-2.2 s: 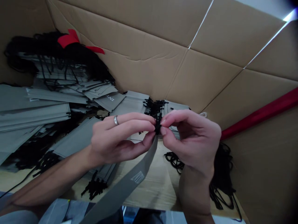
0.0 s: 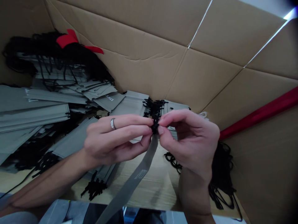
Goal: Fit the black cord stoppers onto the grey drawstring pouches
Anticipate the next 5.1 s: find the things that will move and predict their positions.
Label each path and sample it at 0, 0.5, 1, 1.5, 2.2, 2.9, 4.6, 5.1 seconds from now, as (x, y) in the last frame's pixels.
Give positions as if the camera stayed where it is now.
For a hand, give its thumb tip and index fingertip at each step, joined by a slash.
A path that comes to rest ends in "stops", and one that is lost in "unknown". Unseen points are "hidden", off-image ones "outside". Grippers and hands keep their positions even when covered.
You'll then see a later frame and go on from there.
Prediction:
grey drawstring pouch: (133, 180) (118, 183) (130, 177) (127, 176) (123, 171) (126, 179) (133, 175) (131, 178)
right hand: (160, 129)/(160, 128) (158, 127)/(161, 126) (158, 125)/(157, 126) (161, 125)/(160, 125) (159, 129)/(157, 128) (159, 131)/(158, 131) (160, 125)/(155, 132) (160, 128)/(158, 132)

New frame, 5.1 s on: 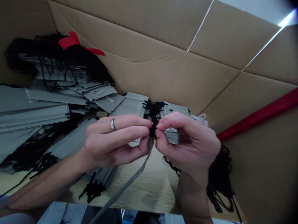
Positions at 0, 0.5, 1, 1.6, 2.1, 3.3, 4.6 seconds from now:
grey drawstring pouch: (130, 179) (145, 169) (140, 158) (129, 165) (130, 158) (126, 157) (127, 169)
left hand: (149, 135)/(149, 138) (161, 135)/(156, 137) (154, 137)/(152, 144) (146, 142)/(138, 151) (145, 137)/(142, 142) (138, 134)/(135, 141) (147, 132)/(137, 139)
right hand: (159, 130)/(158, 134) (165, 122)/(166, 125) (154, 140)/(152, 137) (157, 140)/(158, 137) (158, 133)/(161, 131) (160, 134)/(162, 124) (162, 119)/(155, 119)

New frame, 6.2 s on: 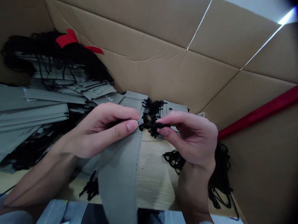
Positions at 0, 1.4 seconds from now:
grey drawstring pouch: (120, 171) (106, 199)
left hand: (139, 121)/(122, 135) (149, 166)/(118, 178)
right hand: (160, 130)/(159, 123) (155, 158)/(159, 148)

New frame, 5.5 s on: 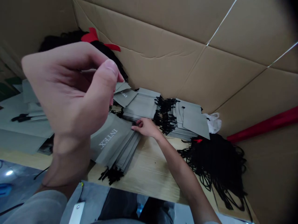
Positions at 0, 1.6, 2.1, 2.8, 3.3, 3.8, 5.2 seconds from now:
grey drawstring pouch: (108, 138) (105, 128) stops
grey drawstring pouch: (142, 104) (167, 100) (149, 106) (172, 103) (170, 135) (173, 139) (177, 144)
right hand: (133, 126)/(136, 123) (173, 98)/(168, 101) (156, 129)/(155, 130) (186, 105)/(186, 101) (174, 119)/(173, 118) (177, 116)/(189, 117) (177, 125)/(175, 126)

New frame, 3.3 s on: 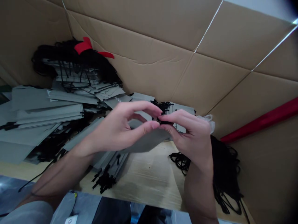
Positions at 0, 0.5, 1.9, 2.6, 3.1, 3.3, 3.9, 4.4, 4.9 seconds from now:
grey drawstring pouch: (147, 138) (150, 142) (157, 147) (154, 160) (159, 142) (163, 153) (159, 136) (162, 149) (157, 157)
left hand: (157, 122)/(161, 113) (162, 124)/(163, 117) (155, 129)/(157, 129) (157, 131)/(159, 132) (156, 123)/(158, 128) (156, 127)/(158, 129) (155, 122)/(158, 122) (157, 127)/(158, 125) (158, 125)/(161, 126)
right hand: (162, 122)/(161, 121) (163, 119)/(174, 120) (165, 128)/(162, 129) (163, 130)/(164, 128) (164, 124)/(161, 125) (164, 127)/(164, 125) (165, 122)/(160, 126) (167, 122)/(163, 125) (168, 125)/(167, 125)

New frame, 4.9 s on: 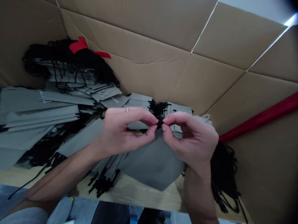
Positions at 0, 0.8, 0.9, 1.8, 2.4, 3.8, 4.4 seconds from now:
grey drawstring pouch: (154, 161) (150, 162) (150, 161) (157, 133) (157, 138) (156, 143) (155, 148)
left hand: (156, 126)/(158, 127) (155, 131)/(156, 136) (156, 132)/(156, 137) (160, 125)/(172, 119) (159, 127)/(168, 120) (158, 129)/(161, 125) (154, 127)/(158, 128)
right hand: (165, 126)/(164, 126) (163, 127)/(161, 131) (165, 127)/(164, 131) (166, 124)/(171, 121) (166, 125)/(168, 125) (165, 128)/(165, 126) (164, 127)/(164, 125)

